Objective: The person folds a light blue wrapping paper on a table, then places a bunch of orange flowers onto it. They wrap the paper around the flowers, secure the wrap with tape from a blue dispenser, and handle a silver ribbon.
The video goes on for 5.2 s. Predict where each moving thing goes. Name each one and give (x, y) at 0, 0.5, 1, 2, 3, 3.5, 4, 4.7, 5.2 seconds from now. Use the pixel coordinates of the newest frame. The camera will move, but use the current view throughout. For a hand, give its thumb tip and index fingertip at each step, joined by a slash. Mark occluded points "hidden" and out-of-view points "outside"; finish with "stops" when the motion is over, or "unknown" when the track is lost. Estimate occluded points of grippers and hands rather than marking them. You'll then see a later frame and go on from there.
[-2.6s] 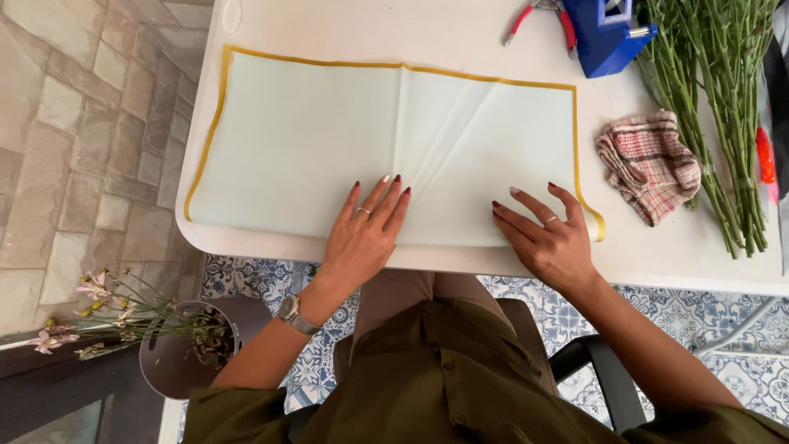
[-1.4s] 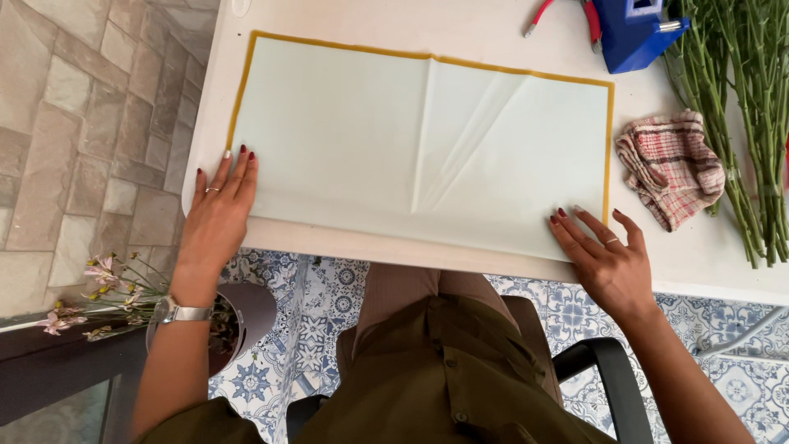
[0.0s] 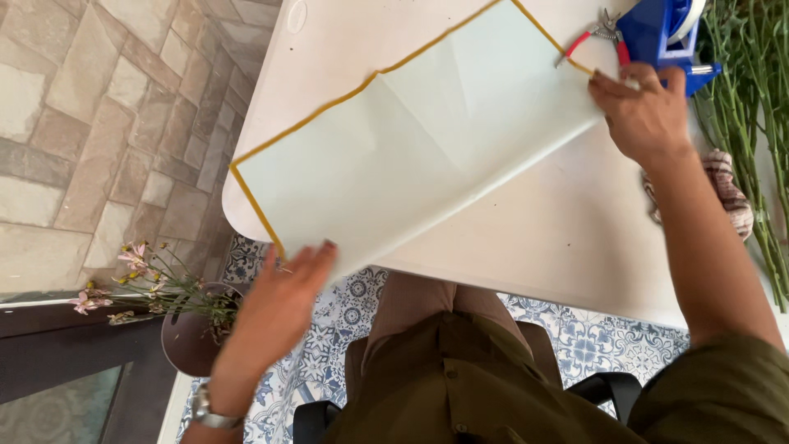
light blue wrapping paper with gold border: (419, 142) (529, 186) (479, 174) (473, 165) (481, 184) (480, 182) (498, 178) stops
bunch of orange flowers: (758, 117) (758, 117) (758, 117) (758, 117) (758, 117) (758, 117) (758, 117) (758, 117) outside
left hand: (285, 292)/(336, 247) (283, 249)/(319, 237) (297, 176)/(306, 163) (384, 319)/(397, 282) (453, 186)/(419, 133) (463, 195)/(425, 143) (468, 194)/(436, 141) (469, 196)/(442, 143) (469, 198)/(442, 145)

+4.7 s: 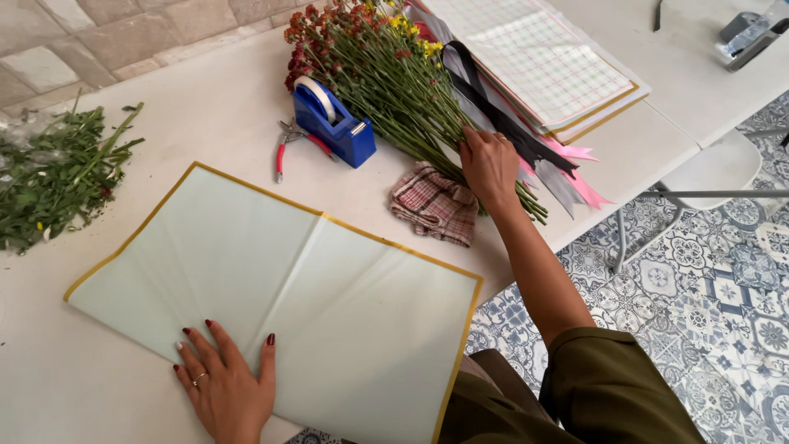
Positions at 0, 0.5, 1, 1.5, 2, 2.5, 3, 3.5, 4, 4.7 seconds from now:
bunch of orange flowers: (401, 96) (407, 97) (405, 93) (417, 106) (414, 103) (442, 110) (262, 247) (230, 284) (212, 302) (216, 304)
left hand: (268, 344)/(207, 325) (271, 343)/(212, 324) (274, 344)/(215, 324) (276, 344)/(218, 323) (276, 345)/(217, 325) (281, 344)/(218, 328) (303, 345)/(236, 334) (316, 350)/(247, 345) (317, 352)/(247, 349) (347, 435)/(306, 373)
right hand: (464, 143)/(464, 132) (452, 157)/(464, 136) (453, 155)/(463, 130) (467, 150)/(470, 152) (462, 159)/(464, 143) (463, 177)/(469, 144) (393, 317)/(387, 289) (381, 325)/(366, 292) (372, 333)/(353, 295) (365, 332)/(350, 296)

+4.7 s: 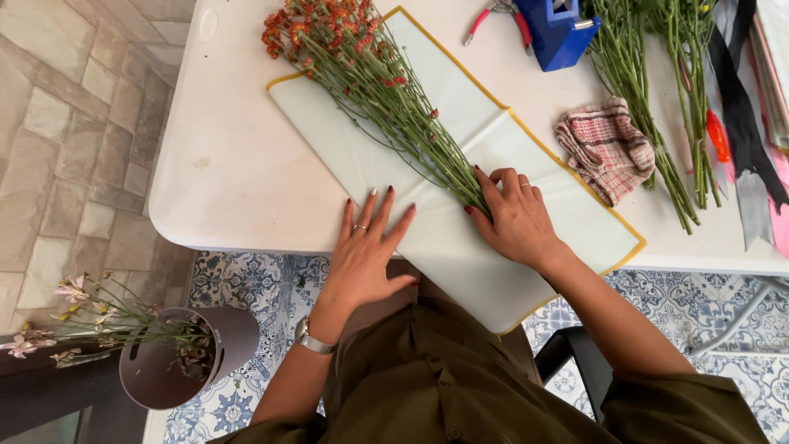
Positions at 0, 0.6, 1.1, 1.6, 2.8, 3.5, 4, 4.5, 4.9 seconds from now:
light blue wrapping paper with gold border: (454, 170) (458, 177) (459, 167) (460, 162) (463, 149) (438, 148) (412, 128) (408, 124) (407, 123)
bunch of orange flowers: (385, 99) (388, 95) (315, 30) stops
left hand: (412, 276)/(414, 206) (424, 238)/(430, 237) (445, 216)/(433, 212) (478, 181)/(465, 164) (486, 162)/(470, 144) (452, 157)/(438, 142) (435, 140)/(422, 129) (495, 209)/(505, 186) (491, 221)/(514, 186)
right hand: (472, 211)/(479, 173) (477, 213)/(455, 176) (617, 272)/(531, 239) (589, 238)/(592, 239) (586, 216)/(620, 202) (529, 214)/(535, 194) (504, 204)/(517, 167) (501, 204)/(515, 161) (520, 199)/(534, 161)

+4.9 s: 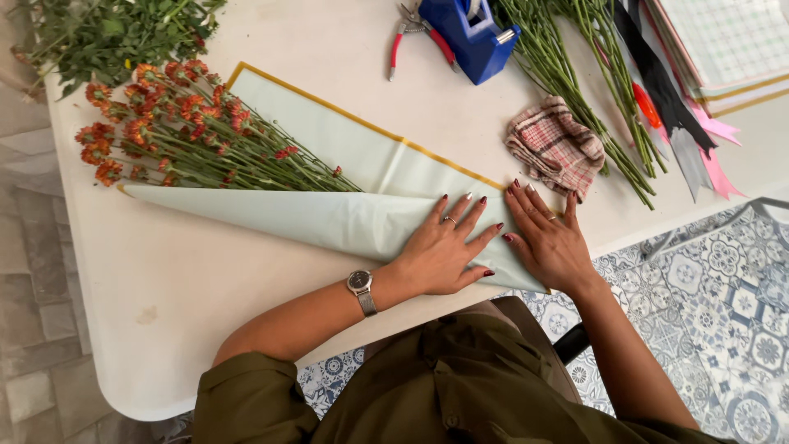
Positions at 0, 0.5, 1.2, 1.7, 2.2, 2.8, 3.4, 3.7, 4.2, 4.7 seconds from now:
left hand: (487, 270)/(496, 225) (489, 270)/(498, 227) (490, 281)/(498, 241) (491, 272)/(504, 241) (444, 220)/(437, 189) (419, 195)/(397, 191) (434, 195)/(434, 182) (471, 251)/(483, 217) (478, 264)/(487, 222) (500, 264)/(508, 213)
right hand: (505, 235)/(506, 193) (553, 218)/(557, 207) (546, 202)/(558, 198) (511, 219)/(511, 206) (517, 217)/(527, 211) (521, 213)/(528, 199) (467, 259)/(451, 226) (471, 264)/(465, 238) (513, 245)/(508, 207) (533, 199)/(528, 169)

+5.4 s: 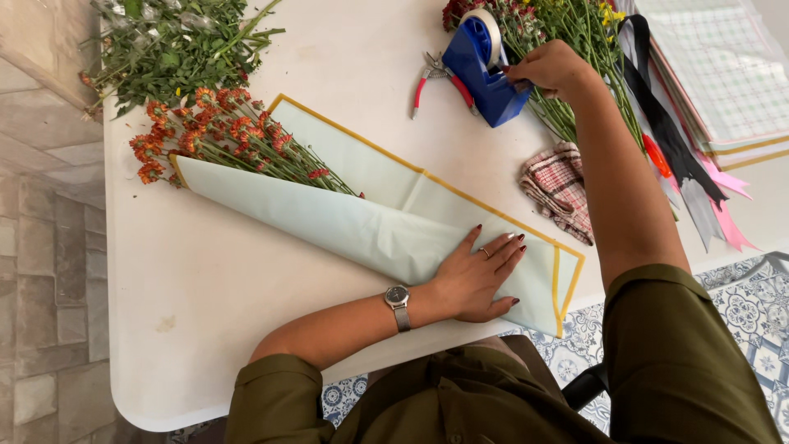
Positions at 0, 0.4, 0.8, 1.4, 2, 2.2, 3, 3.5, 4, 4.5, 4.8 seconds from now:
piece of clear tape: hidden hidden (521, 82) (512, 120) (545, 243) (539, 251) (530, 240) stops
right hand: (507, 73)/(515, 80) (514, 65)/(516, 74) (530, 85)/(529, 97) (520, 113)/(520, 120) (557, 241)/(550, 240) (549, 252)/(548, 255) (537, 241)/(540, 248) (534, 244)/(543, 250) (533, 244)/(552, 255) (543, 249)/(565, 253) (546, 255)/(567, 255)

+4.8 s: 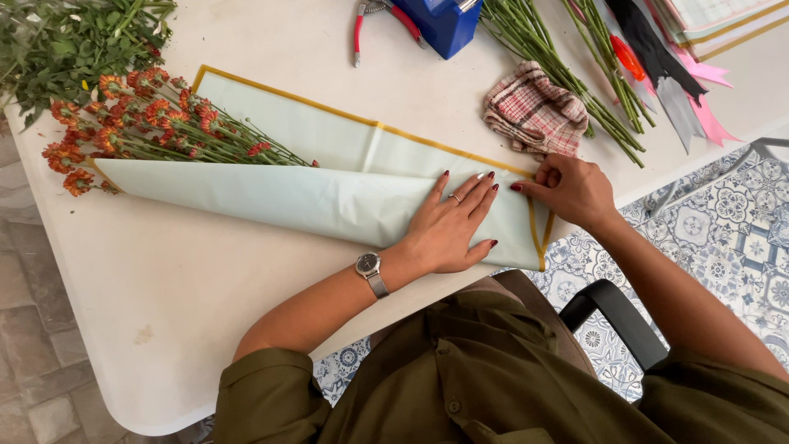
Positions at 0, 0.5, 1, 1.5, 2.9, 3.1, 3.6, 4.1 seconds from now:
left hand: (488, 242)/(495, 189) (488, 243)/(495, 190) (487, 244)/(492, 193) (487, 238)/(493, 193) (373, 191)/(352, 197) (371, 232)/(357, 186) (355, 222)/(348, 185) (360, 218)/(341, 183)
right hand: (519, 189)/(542, 184) (540, 197)/(553, 183) (514, 204)/(541, 178) (517, 203)/(534, 178) (516, 233)/(528, 233) (525, 223)/(530, 227) (525, 248)/(517, 237) (529, 221)/(544, 225)

